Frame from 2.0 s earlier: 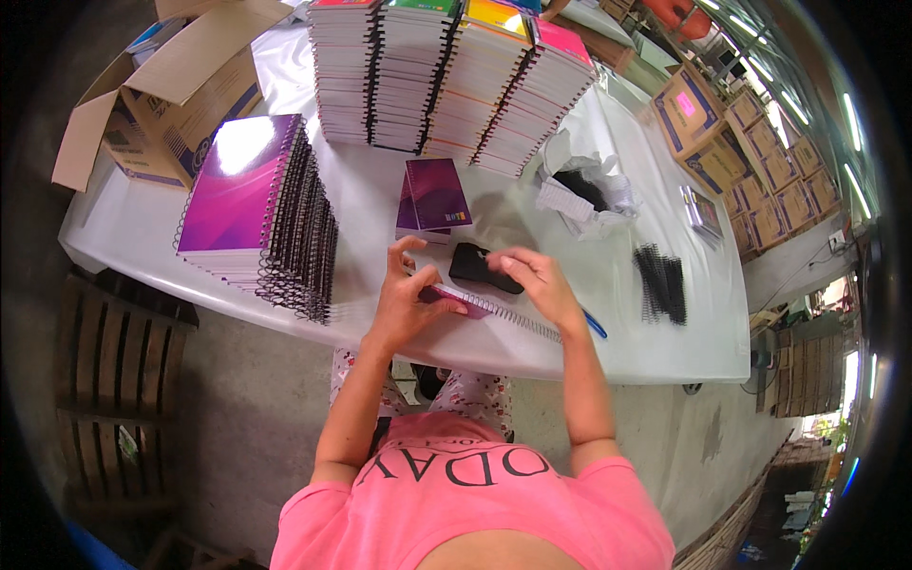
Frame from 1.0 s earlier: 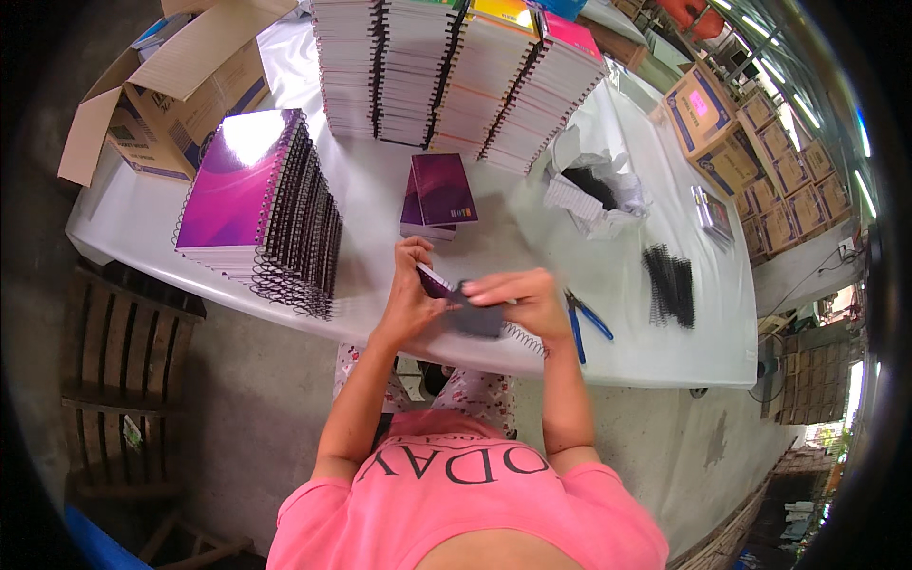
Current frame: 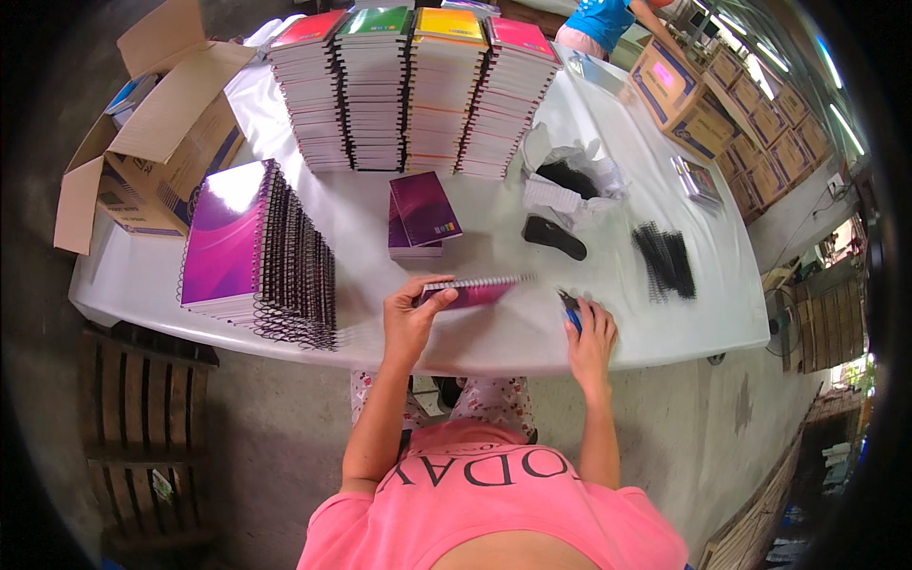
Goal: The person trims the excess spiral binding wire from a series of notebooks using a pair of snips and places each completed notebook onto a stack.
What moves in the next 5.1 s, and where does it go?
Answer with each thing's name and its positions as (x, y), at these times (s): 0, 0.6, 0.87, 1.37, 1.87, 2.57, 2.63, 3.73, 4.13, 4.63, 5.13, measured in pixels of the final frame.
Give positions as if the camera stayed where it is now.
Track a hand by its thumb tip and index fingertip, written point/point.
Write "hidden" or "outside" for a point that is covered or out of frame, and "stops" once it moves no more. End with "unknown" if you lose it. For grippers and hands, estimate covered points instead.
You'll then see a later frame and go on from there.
purple notebook: (467, 294) (474, 266) (466, 266) (463, 307) (216, 199) (219, 226) stops
purple notebook: (425, 208) (425, 208) (425, 208) (425, 208) (425, 208) (425, 208) (424, 209) (443, 303) (440, 304) (444, 289) (461, 304)
blue-handled snips: (571, 309) (499, 321) (488, 350) (573, 303) stops
black spiral coil: (479, 282) (484, 266) (481, 267) (460, 293) (153, 204) (175, 245) (175, 245) hidden hidden hidden hidden
left hand: (451, 291)/(446, 281) (457, 298)/(464, 271) (457, 300)/(462, 276) (413, 332)/(384, 316) (160, 334)/(125, 298) (157, 397)/(135, 352) (175, 433)/(145, 386) (461, 309)/(446, 297) (473, 309)/(444, 298) (475, 300)/(452, 283) (488, 311)/(469, 291)
right hand: (567, 323)/(583, 297) (490, 343)/(484, 309) (491, 350)/(477, 322) (535, 312)/(547, 261) (285, 92)/(283, 80) (380, 149)/(408, 124) (415, 182)/(444, 157) (623, 248)/(650, 237) (646, 252)/(650, 240) (551, 248)/(550, 223) (516, 294)/(506, 282)

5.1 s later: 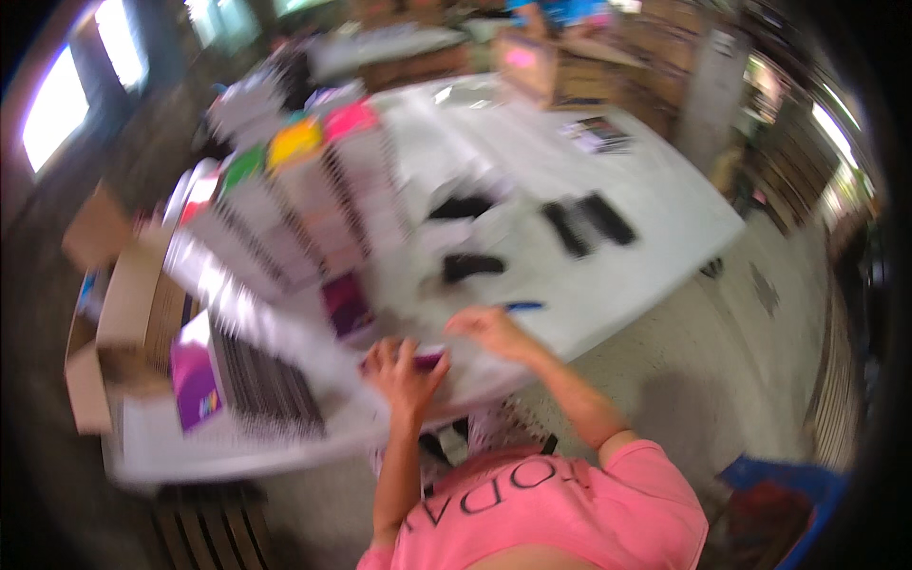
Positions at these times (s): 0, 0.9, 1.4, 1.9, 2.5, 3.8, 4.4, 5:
black rubber pad: (472, 266) (472, 266) (472, 266) (472, 266) (451, 374) (442, 376) (432, 345) (456, 275)
black spiral coil: hidden (455, 346) (443, 345) (440, 357) (477, 373) (481, 375) (441, 355) (420, 349)
left hand: (438, 357)/(412, 349) (446, 359)/(415, 350) (436, 360)/(411, 348) (432, 368)/(407, 364) (422, 378)/(398, 371) (426, 376)/(397, 366) (427, 365)/(366, 349) (401, 354)/(376, 347)
right hand: (451, 332)/(441, 326) (449, 347)/(441, 343) (438, 353)/(441, 346) (448, 354)/(446, 350) (469, 375)/(449, 370) (450, 357)/(428, 350) (435, 346)/(409, 341) (476, 294)/(469, 265)

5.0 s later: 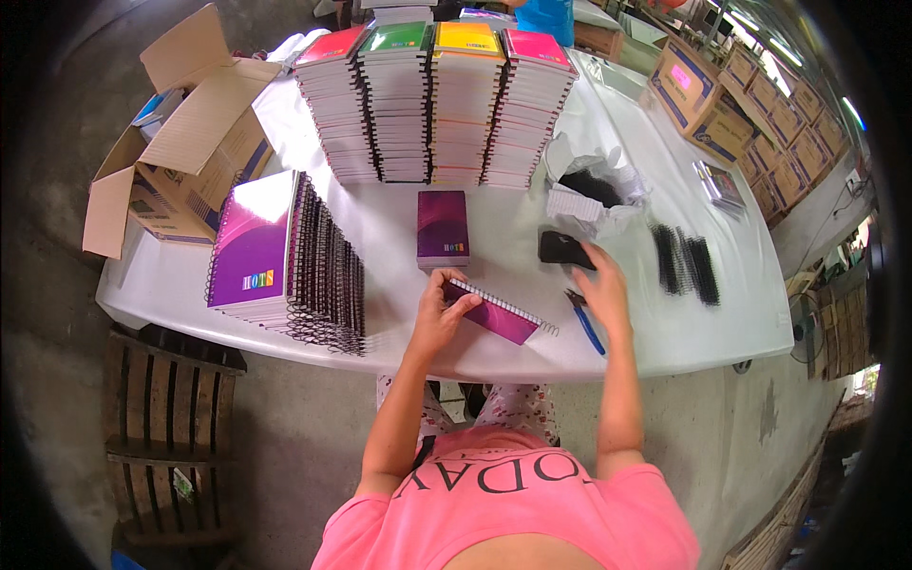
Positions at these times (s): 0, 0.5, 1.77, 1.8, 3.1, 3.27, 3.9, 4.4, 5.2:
purple notebook: (493, 313) (493, 288) (482, 293) (484, 296) (246, 268) (251, 237) stops
purple notebook: (442, 224) (442, 224) (442, 224) (442, 224) (442, 224) (442, 224) (449, 222) (456, 215) (478, 319)
blue-handled snips: (586, 319) (558, 334) (541, 344) (555, 340) (606, 322) stops
black spiral coil: (503, 304) (505, 281) (485, 272) (485, 272) (323, 237) (297, 232) (297, 232) hidden hidden
left hand: (483, 300)/(459, 280) (490, 299)/(482, 279) (453, 285)/(432, 261) (448, 281)/(426, 258) (284, 299)/(210, 263) (280, 298)/(217, 260) (283, 447)/(213, 403) (450, 263)/(416, 240) (511, 329)/(486, 313)
right hand: (574, 278)/(581, 248) (546, 344)/(557, 304) (537, 362)/(536, 322) (550, 358)/(553, 319) (236, 262)/(183, 274) (246, 220)/(205, 178) (450, 223)/(479, 201) (467, 235)/(488, 223) (671, 245)/(675, 224)

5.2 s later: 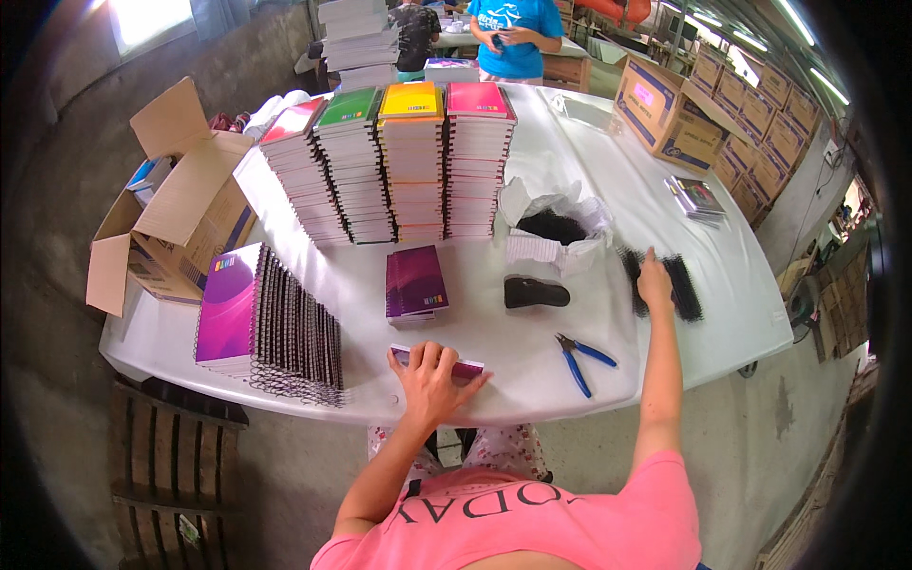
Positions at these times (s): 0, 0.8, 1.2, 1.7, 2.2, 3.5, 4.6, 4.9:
purple notebook: (447, 368) (450, 364) (455, 363) (446, 365) (444, 369) (456, 372) (469, 371) (463, 366)
black rubber pad: (536, 292) (536, 292) (536, 292) (536, 292) (527, 292) (474, 363) (444, 350) (540, 308)
black spiral coil: hidden (515, 360) (501, 358) (499, 365) (512, 377) (503, 380) (489, 361) (475, 350)
left hand: (482, 375)/(456, 361) (487, 371)/(469, 352) (484, 371)/(466, 349) (470, 371)/(461, 359) (478, 381)/(456, 365) (469, 372)/(427, 343) (471, 370)/(425, 333) (449, 358)/(436, 344)
right hand: (646, 269)/(648, 248) (504, 366)/(495, 358) (485, 368)/(491, 354) (485, 367)/(488, 363) (536, 305)/(522, 288) (485, 356)/(461, 345) (482, 339)/(463, 327) (584, 338)/(599, 305)

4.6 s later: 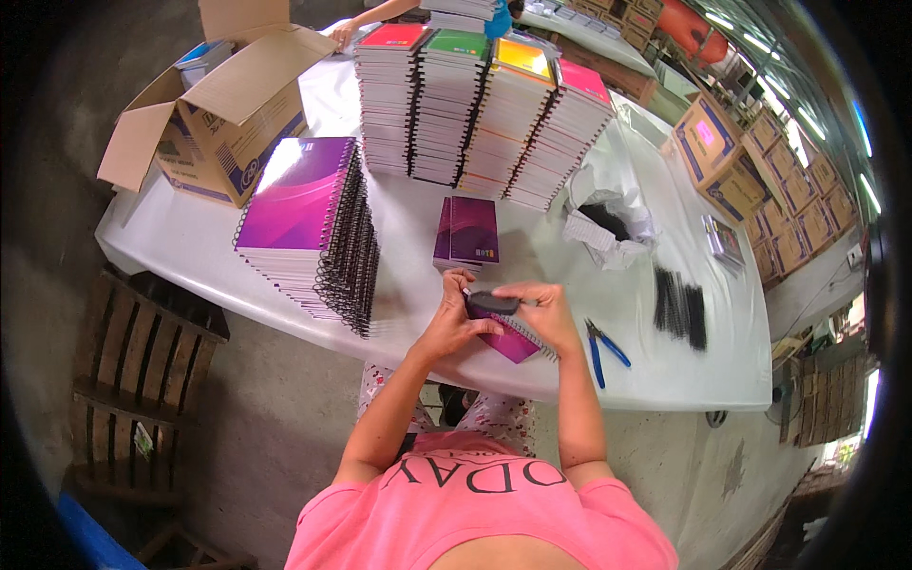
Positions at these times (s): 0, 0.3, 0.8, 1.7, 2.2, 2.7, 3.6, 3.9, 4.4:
purple notebook: (502, 332) (497, 326) (510, 308) (500, 280) (501, 280) (466, 299) (296, 186) stops
purple notebook: (473, 229) (473, 229) (473, 229) (473, 229) (473, 229) (473, 229) (473, 229) (490, 227) (486, 309)
blue-handled snips: (600, 348) (600, 348) (593, 344) (535, 346) (537, 354) (597, 356) stops
black rubber pad: (493, 304) (592, 288) stops
black spiral coil: (522, 328) (512, 313) (517, 295) (515, 279) (507, 275) (452, 278) (255, 184) (255, 184) hidden
left hand: (503, 331)/(467, 283) (486, 314)/(475, 297) (494, 308)/(484, 298) (494, 314)/(489, 303) (481, 304)/(460, 290) (390, 352)/(314, 364) (165, 337)/(154, 286) (403, 531)/(348, 502) (461, 293)/(464, 283)
right hand: (522, 304)/(508, 288) (606, 333)/(627, 307) (591, 359)/(606, 335) (517, 370)/(524, 331) (528, 369)/(536, 330) (536, 281)/(556, 210) (468, 182)/(498, 165) (480, 238)/(498, 226) (577, 315)/(596, 285)

